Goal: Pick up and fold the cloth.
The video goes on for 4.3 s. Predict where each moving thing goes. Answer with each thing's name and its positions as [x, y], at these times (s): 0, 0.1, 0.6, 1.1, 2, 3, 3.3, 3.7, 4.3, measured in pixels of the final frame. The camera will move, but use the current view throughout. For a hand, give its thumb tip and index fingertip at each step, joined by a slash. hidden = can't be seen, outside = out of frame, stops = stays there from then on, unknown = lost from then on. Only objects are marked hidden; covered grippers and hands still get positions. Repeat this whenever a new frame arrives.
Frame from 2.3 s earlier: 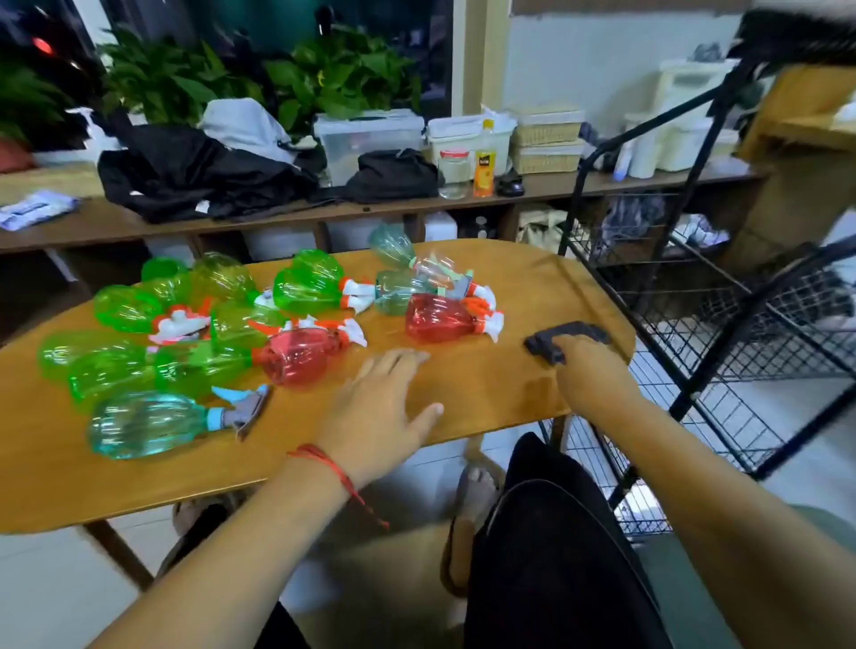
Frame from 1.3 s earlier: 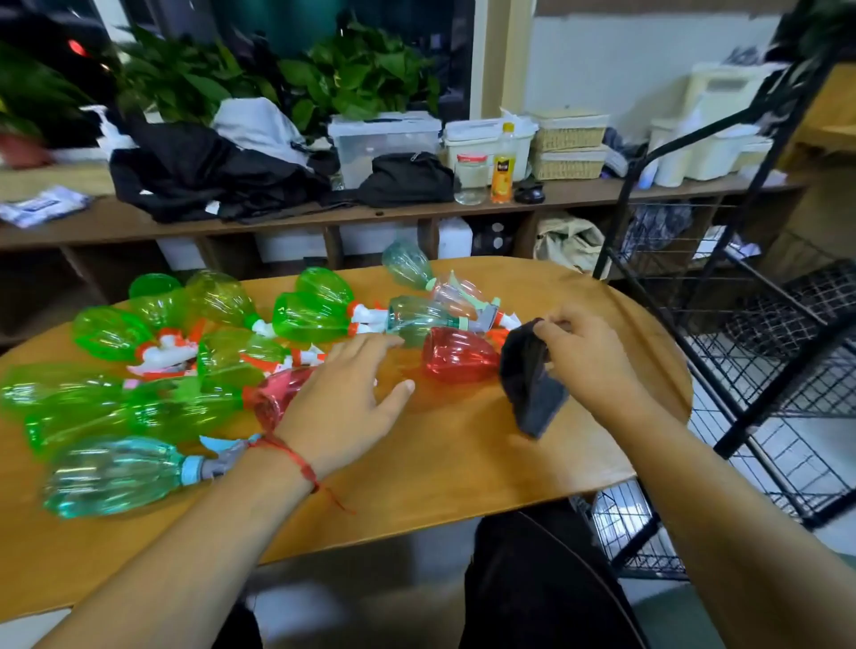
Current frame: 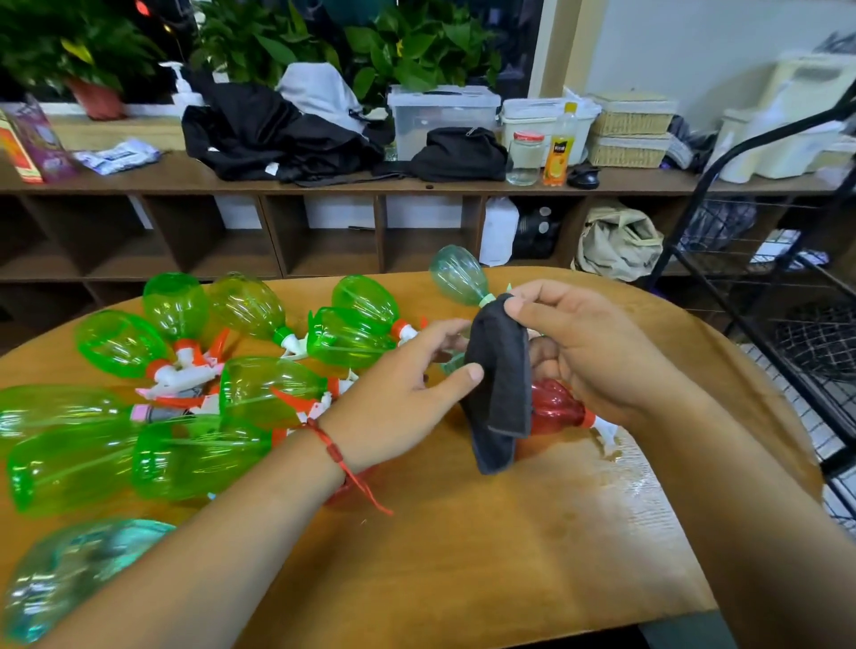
dark gray cloth: [499, 381] [502, 382] [425, 392] [427, 437] [450, 503] [410, 540] [405, 545] [401, 544] [452, 520]
left hand: [476, 370]/[477, 329] [475, 378]/[484, 346] [368, 372]/[366, 384] [380, 397]/[382, 406] [363, 491]/[373, 481] [368, 498]/[362, 512] [357, 480]/[361, 481] [338, 519]/[338, 508] [438, 493]/[427, 473]
right hand: [506, 306]/[503, 315] [504, 306]/[498, 319] [467, 324]/[467, 298] [508, 355]/[494, 354] [495, 403]/[465, 377] [431, 570]/[433, 544] [447, 521]/[450, 536] [441, 517]/[431, 490] [466, 460]/[466, 462]

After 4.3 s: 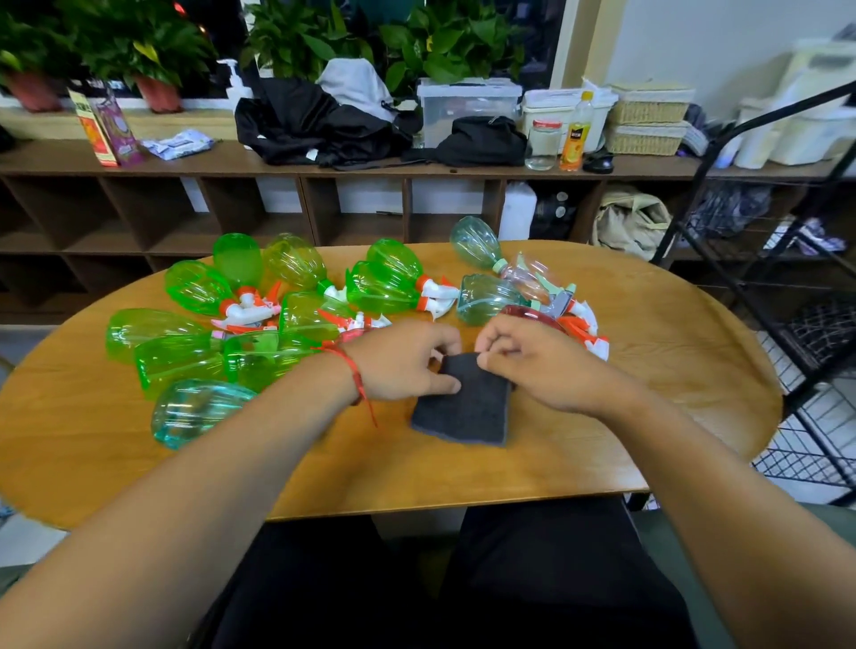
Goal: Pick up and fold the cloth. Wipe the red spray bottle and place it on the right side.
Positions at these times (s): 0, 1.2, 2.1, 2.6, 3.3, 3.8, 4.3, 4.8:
dark gray cloth: [467, 400] [469, 447] [461, 351] [453, 357] [442, 366] [443, 376] [424, 282] [437, 291]
red spray bottle: [377, 347] [377, 347] [377, 347] [377, 347] [377, 347] [377, 347] [386, 341] [368, 303]
left hand: [456, 385]/[449, 367] [444, 436]/[435, 410] [421, 359]/[425, 370] [439, 335]/[451, 330] [416, 350]/[434, 338] [431, 345]/[428, 336] [386, 358]/[381, 314] [379, 342]/[354, 298]
right hand: [478, 355]/[478, 355] [483, 430]/[466, 407] [463, 332]/[456, 336] [461, 337]/[451, 347] [444, 349]/[423, 340] [442, 360]/[430, 345] [424, 266]/[417, 254] [442, 272]/[438, 259]

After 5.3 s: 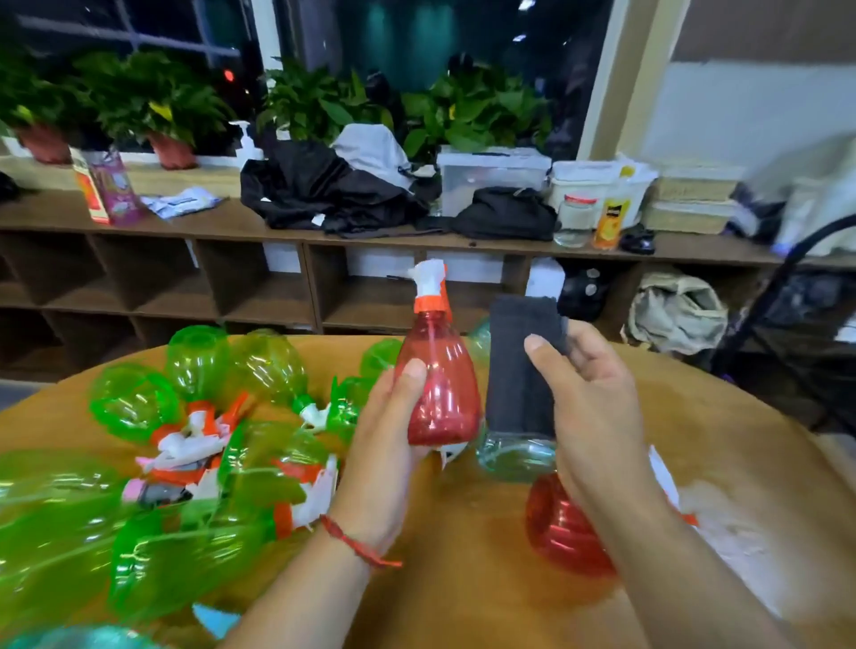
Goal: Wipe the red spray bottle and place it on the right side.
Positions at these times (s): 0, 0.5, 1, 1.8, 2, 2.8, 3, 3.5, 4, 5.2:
dark gray cloth: [522, 365] [498, 392] [493, 401] [486, 404] [462, 416] [454, 420] [453, 426] [471, 405] [446, 433] [468, 403]
red spray bottle: [437, 372] [446, 412] [444, 435] [444, 439] [420, 420] [413, 423] [405, 417] [431, 436] [397, 415] [439, 443]
left hand: [423, 367]/[436, 359] [427, 407]/[441, 378] [478, 541]/[429, 378] [486, 532]/[451, 383] [478, 501]/[423, 368] [472, 496]/[421, 370] [470, 480]/[414, 369] [484, 536]/[445, 381] [459, 484]/[411, 371] [475, 521]/[441, 382]
right hand: [534, 341]/[526, 330] [499, 395]/[499, 374] [498, 405]/[492, 378] [510, 421]/[483, 392] [502, 436]/[464, 412] [504, 443]/[457, 422] [508, 445]/[458, 431] [515, 427]/[471, 399] [502, 452]/[446, 447] [494, 428]/[464, 397]

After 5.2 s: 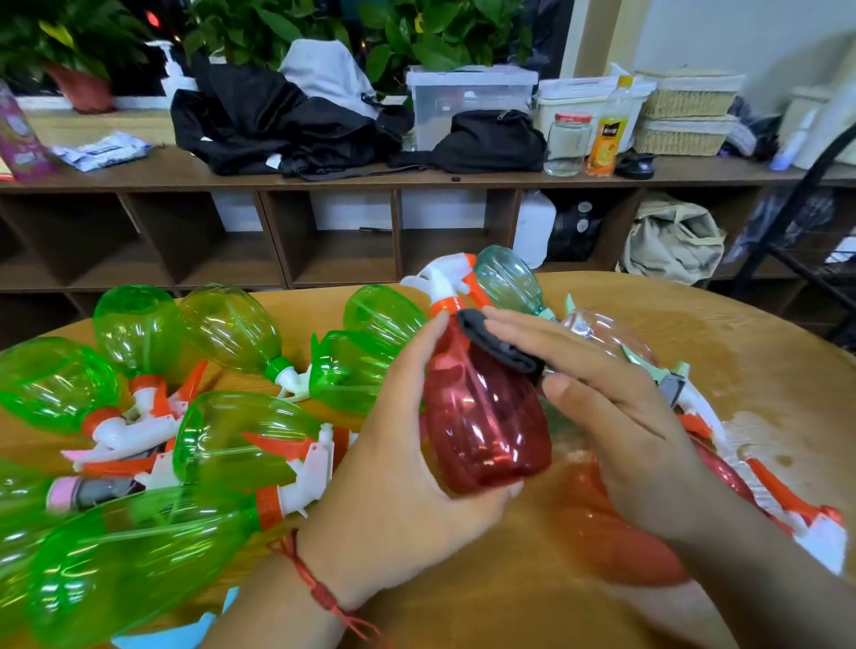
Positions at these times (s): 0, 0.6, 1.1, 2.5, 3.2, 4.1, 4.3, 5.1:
dark gray cloth: [498, 344] [456, 371] [499, 339] [471, 373] [481, 362] [485, 355] [466, 374] [479, 358]
red spray bottle: [479, 399] [405, 360] [483, 400] [419, 367] [436, 378] [467, 392] [416, 373] [460, 392]
left hand: [517, 492]/[459, 319] [477, 433]/[392, 307] [532, 501]/[480, 328] [494, 446]/[413, 311] [503, 450]/[427, 314] [520, 471]/[452, 319] [490, 436]/[408, 306] [502, 465]/[444, 315]
right hand: [536, 372]/[491, 338] [485, 409]/[470, 376] [528, 362]/[508, 335] [503, 392]/[482, 367] [510, 382]/[490, 362] [515, 378]/[496, 353] [496, 398]/[476, 371] [507, 384]/[489, 355]

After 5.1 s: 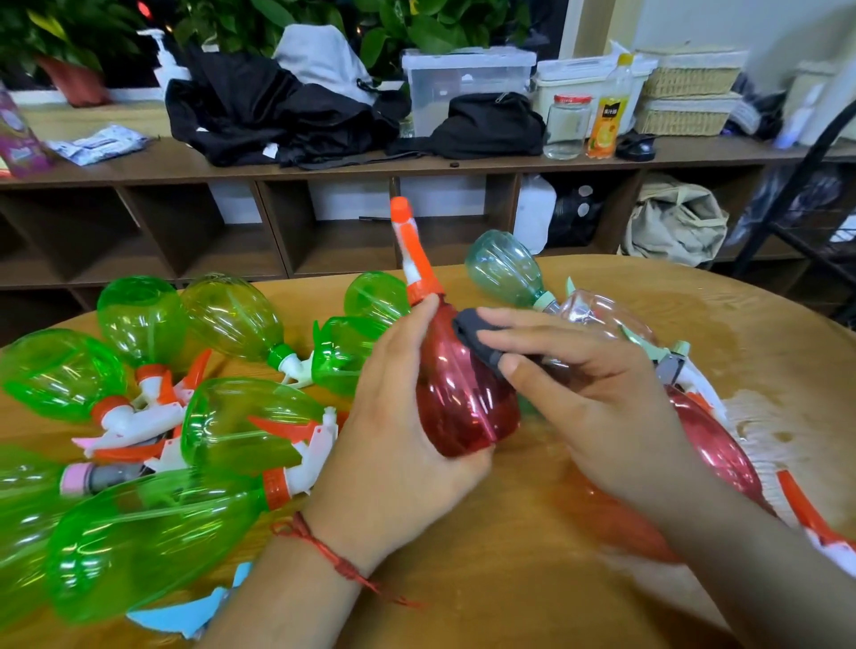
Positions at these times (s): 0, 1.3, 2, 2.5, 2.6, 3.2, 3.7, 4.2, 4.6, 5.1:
dark gray cloth: [479, 339] [469, 360] [494, 339] [475, 358] [493, 337] [478, 348] [517, 322] [493, 346] [515, 305] [506, 327]
red spray bottle: [460, 372] [413, 352] [488, 388] [426, 353] [456, 363] [444, 363] [474, 364] [430, 344] [488, 370] [492, 369]
left hand: [503, 443]/[443, 297] [484, 408]/[397, 292] [530, 462]/[467, 314] [488, 417]/[408, 297] [500, 438]/[430, 299] [499, 433]/[434, 289] [509, 443]/[431, 295] [478, 411]/[414, 282] [521, 451]/[444, 303] [505, 394]/[459, 323]
right hand: [507, 363]/[488, 335] [504, 380]/[478, 354] [523, 355]/[502, 336] [511, 373]/[484, 355] [524, 357]/[504, 331] [509, 367]/[489, 344] [545, 337]/[521, 304] [515, 362]/[505, 327] [547, 333]/[516, 298] [524, 351]/[506, 315]

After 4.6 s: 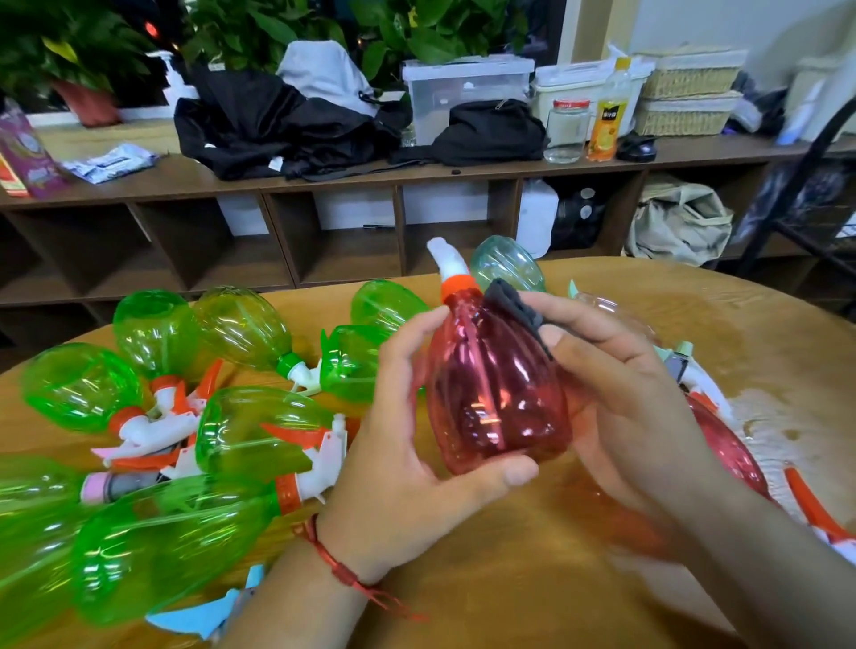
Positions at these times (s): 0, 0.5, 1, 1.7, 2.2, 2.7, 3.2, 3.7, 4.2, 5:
dark gray cloth: [515, 310] [508, 332] [507, 358] [489, 388] [528, 360] [543, 330] [503, 351] [601, 306] [548, 327] [613, 317]
red spray bottle: [490, 375] [494, 373] [426, 338] [409, 332] [426, 335] [440, 355] [484, 394] [524, 420] [518, 422] [500, 401]
left hand: [523, 453]/[446, 310] [507, 397]/[461, 329] [426, 342]/[394, 311] [378, 324]/[391, 309] [405, 337]/[404, 307] [450, 353]/[415, 305] [488, 397]/[460, 314] [542, 440]/[524, 345] [538, 434]/[511, 347] [513, 421]/[495, 330]
right hand: [547, 337]/[515, 303] [526, 355]/[507, 320] [521, 349]/[507, 324] [491, 382]/[495, 363] [533, 340]/[548, 316] [552, 329]/[566, 296] [510, 356]/[509, 331] [603, 290]/[605, 264] [560, 325]/[551, 298] [628, 276]/[626, 260]

